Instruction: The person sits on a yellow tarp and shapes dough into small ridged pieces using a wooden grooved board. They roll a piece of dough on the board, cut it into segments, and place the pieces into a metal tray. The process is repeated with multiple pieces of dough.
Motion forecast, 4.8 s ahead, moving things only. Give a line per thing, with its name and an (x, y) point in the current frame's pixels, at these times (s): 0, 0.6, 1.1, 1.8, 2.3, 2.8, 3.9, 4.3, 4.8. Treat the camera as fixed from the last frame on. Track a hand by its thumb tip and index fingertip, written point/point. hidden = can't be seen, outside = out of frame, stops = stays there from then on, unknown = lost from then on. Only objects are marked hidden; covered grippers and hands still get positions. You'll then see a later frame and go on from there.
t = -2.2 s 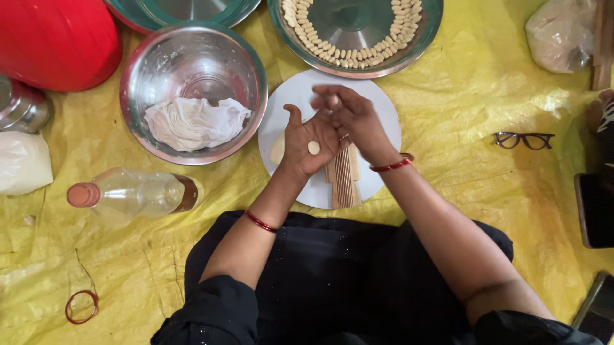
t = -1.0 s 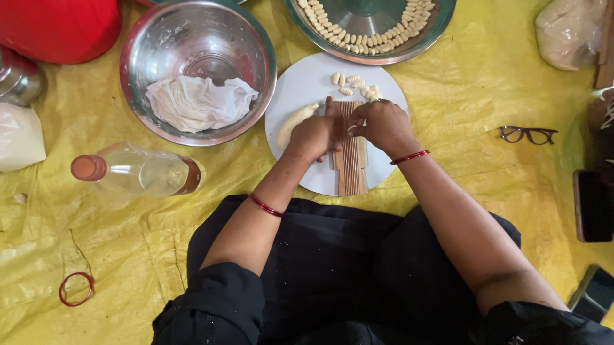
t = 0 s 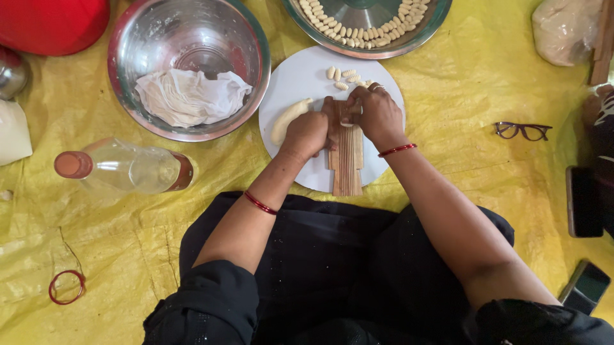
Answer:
small dough piece: (346, 124) (347, 114) (367, 96) hidden hidden hidden hidden hidden hidden
small dough piece: hidden hidden hidden hidden hidden hidden (334, 131) (328, 121) (343, 120)
left hand: (329, 144)/(326, 97) (331, 128)/(327, 102) (324, 135)/(322, 98) (327, 81)/(335, 75) (302, 73)/(324, 67) (320, 89)/(351, 64) (300, 80)/(353, 88) (274, 76)/(335, 57) (349, 128)/(346, 86)
right hand: (344, 123)/(353, 105) (345, 120)/(355, 108) (374, 103)/(380, 87) (366, 99)/(367, 91) (355, 108)/(359, 100) (296, 136)/(283, 80) (328, 102)/(304, 79) (327, 120)/(331, 106) (353, 125)/(356, 116)

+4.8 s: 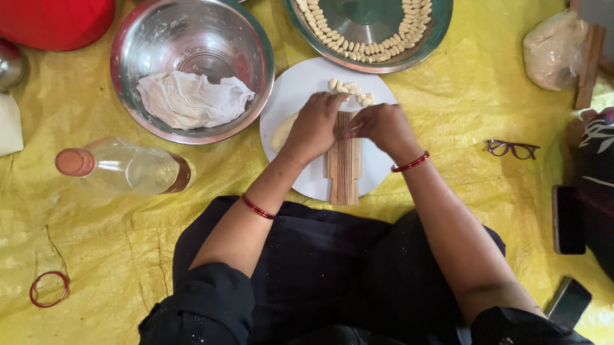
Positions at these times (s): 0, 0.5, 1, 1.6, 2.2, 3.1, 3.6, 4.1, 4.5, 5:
small dough piece: (343, 128) (354, 127) (343, 127) (372, 107) hidden hidden hidden hidden hidden hidden
small dough piece: hidden hidden hidden (366, 113) (370, 113) hidden hidden (313, 135) hidden hidden
left hand: (348, 136)/(346, 95) (335, 146)/(345, 89) (333, 148)/(346, 87) (331, 153)/(338, 86) (342, 110)/(335, 77) (316, 97)/(352, 77) (307, 96)/(355, 112) (276, 84)/(338, 65) (342, 93)/(346, 90) (317, 85)/(323, 79)
right hand: (352, 133)/(355, 125) (343, 138)/(350, 117) (346, 117)/(355, 96) (373, 100)/(382, 88) (367, 117)/(367, 108) (284, 160)/(283, 92) (290, 164)/(274, 102) (320, 140)/(319, 125) (366, 111)/(369, 97) (329, 118)/(319, 109)

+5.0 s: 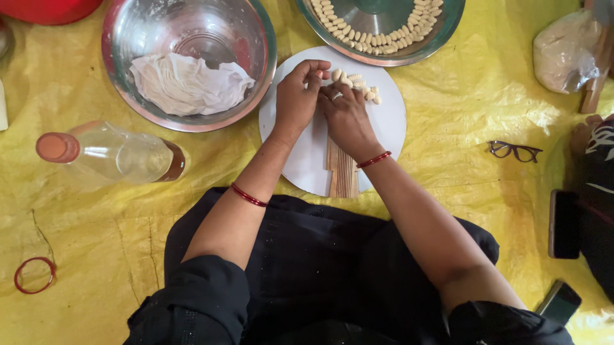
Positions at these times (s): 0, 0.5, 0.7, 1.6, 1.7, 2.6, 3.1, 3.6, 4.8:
small dough piece: hidden hidden hidden hidden hidden (349, 120) (351, 111) (377, 99) hidden
left hand: (319, 72)/(326, 66) (317, 73)/(325, 67) (316, 71)/(325, 66) (342, 137)/(360, 83) (339, 143)/(358, 87) (337, 144)/(353, 73) (338, 147)/(346, 73) (339, 149)/(347, 72) (331, 68)/(340, 61)
right hand: (329, 108)/(319, 98) (338, 93)/(336, 85) (363, 93)/(358, 85) (347, 127)/(353, 117) (346, 128)/(354, 118) (351, 109)/(358, 104) (351, 108)/(362, 95) (380, 104)/(386, 86) (374, 124)/(378, 112)

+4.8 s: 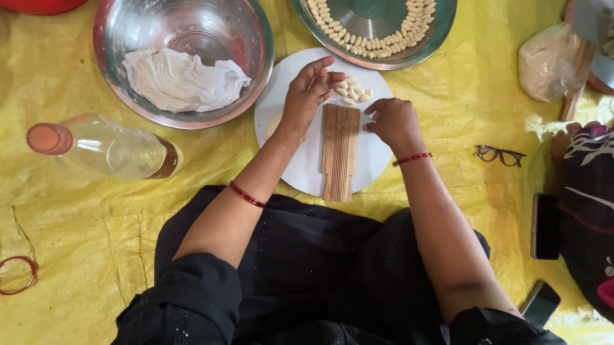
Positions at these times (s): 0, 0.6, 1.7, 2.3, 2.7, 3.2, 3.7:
small dough piece: hidden hidden hidden (341, 128) (343, 119) (344, 119) (366, 96)
left hand: (325, 69)/(333, 62) (339, 120)/(342, 106) (333, 128)/(346, 80) (332, 130)/(353, 79) (330, 141)/(354, 81) (332, 141)/(346, 77) (328, 142)/(343, 77)
right hand: (366, 126)/(369, 114) (348, 132)/(349, 124) (340, 133)/(346, 126) (338, 123)/(354, 99) (343, 110)/(360, 88) (343, 124)/(345, 112) (372, 101)/(369, 85)

